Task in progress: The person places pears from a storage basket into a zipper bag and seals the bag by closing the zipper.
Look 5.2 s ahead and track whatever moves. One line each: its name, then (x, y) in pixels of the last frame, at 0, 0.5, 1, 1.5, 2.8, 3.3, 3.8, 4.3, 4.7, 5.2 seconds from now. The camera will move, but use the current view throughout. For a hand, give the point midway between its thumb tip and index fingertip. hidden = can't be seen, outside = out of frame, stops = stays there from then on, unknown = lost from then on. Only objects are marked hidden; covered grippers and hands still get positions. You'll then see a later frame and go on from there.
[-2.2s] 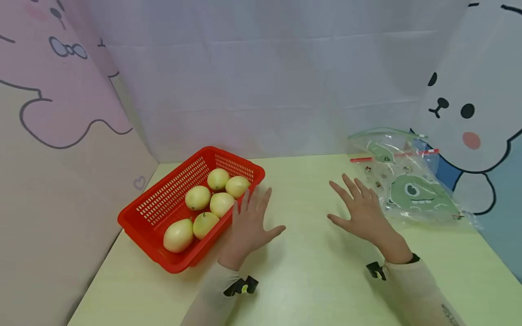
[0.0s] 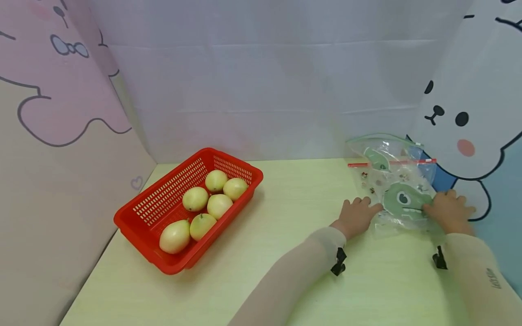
clear zipper bag with green dinosaur print: (395, 184) (392, 173) (376, 158) (338, 164) (313, 219) (324, 218) (333, 198) (330, 196) (334, 180) (326, 181)
left hand: (375, 212) (367, 194) (342, 172) (316, 180) (289, 243) (290, 180) (286, 160) (282, 153) (286, 144) (292, 137)
right hand: (433, 205) (434, 182) (413, 160) (373, 168) (345, 221) (352, 207) (372, 193) (375, 192) (377, 185) (385, 169)

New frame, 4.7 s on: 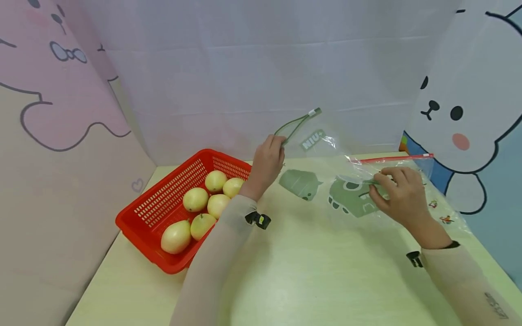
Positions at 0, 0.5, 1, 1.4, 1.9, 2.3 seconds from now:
clear zipper bag with green dinosaur print: (330, 177) (322, 178) (315, 179) (317, 186) (317, 180) (316, 186)
left hand: (283, 143) (288, 136) (292, 152) (294, 163) (271, 175) (261, 184)
right hand: (373, 181) (379, 164) (346, 153) (323, 163) (344, 159) (359, 155)

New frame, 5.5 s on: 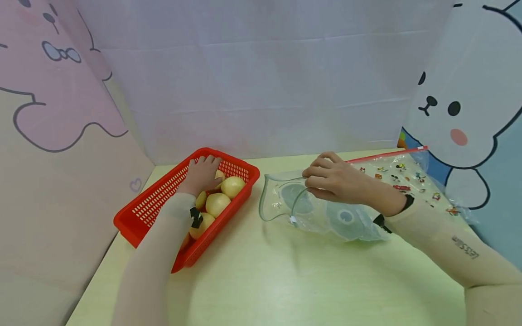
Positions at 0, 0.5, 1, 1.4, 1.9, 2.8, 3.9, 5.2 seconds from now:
pale yellow pear: (217, 178) (216, 179) (216, 180) (216, 180) (215, 179) (213, 175) (240, 174) (281, 195)
left hand: (219, 170) (215, 174) (217, 178) (219, 180) (220, 181) (216, 172) (238, 173) (281, 196)

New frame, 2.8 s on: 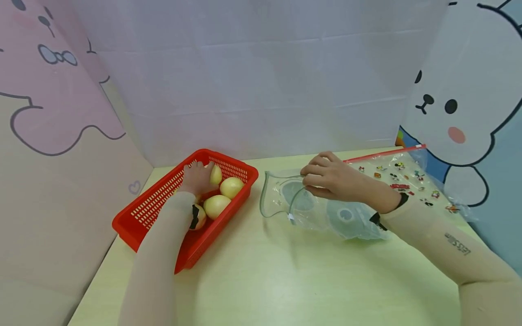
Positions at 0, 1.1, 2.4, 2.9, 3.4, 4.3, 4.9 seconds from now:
clear zipper bag with green dinosaur print: (323, 208) (323, 206) (325, 207) (323, 206) (320, 201) stops
pale yellow pear: (212, 176) (239, 174) (281, 195) (277, 197) (352, 198) stops
left hand: (215, 174) (237, 174) (280, 196) (278, 198) (273, 195) (273, 197) (248, 181)

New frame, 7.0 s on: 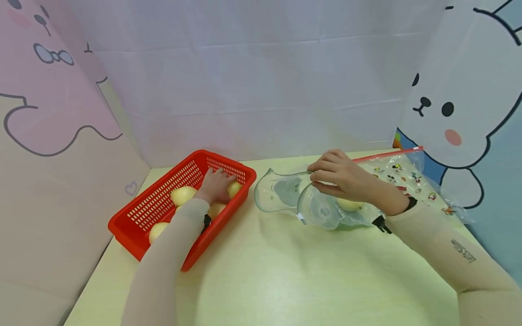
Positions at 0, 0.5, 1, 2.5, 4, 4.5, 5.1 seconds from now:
pale yellow pear: (232, 189) (225, 177) (230, 175) (279, 202) (337, 211) stops
left hand: (234, 188) (228, 177) (233, 176) (281, 200) (279, 204) (266, 197) (230, 180)

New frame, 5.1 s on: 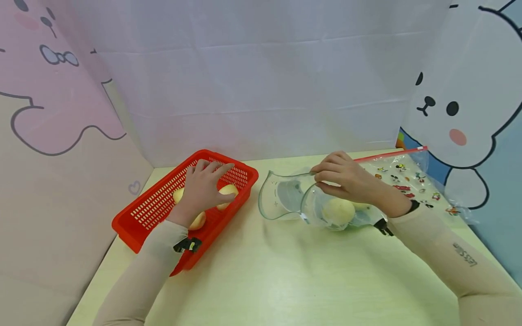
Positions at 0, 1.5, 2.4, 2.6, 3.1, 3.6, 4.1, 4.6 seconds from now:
pale yellow pear: (181, 197) (192, 196) (189, 179) (193, 175) (218, 178) (249, 190) (273, 198) (282, 212)
left hand: (232, 180) (198, 191) (195, 177) (199, 174) (222, 178) (256, 191) (278, 201) (287, 217)

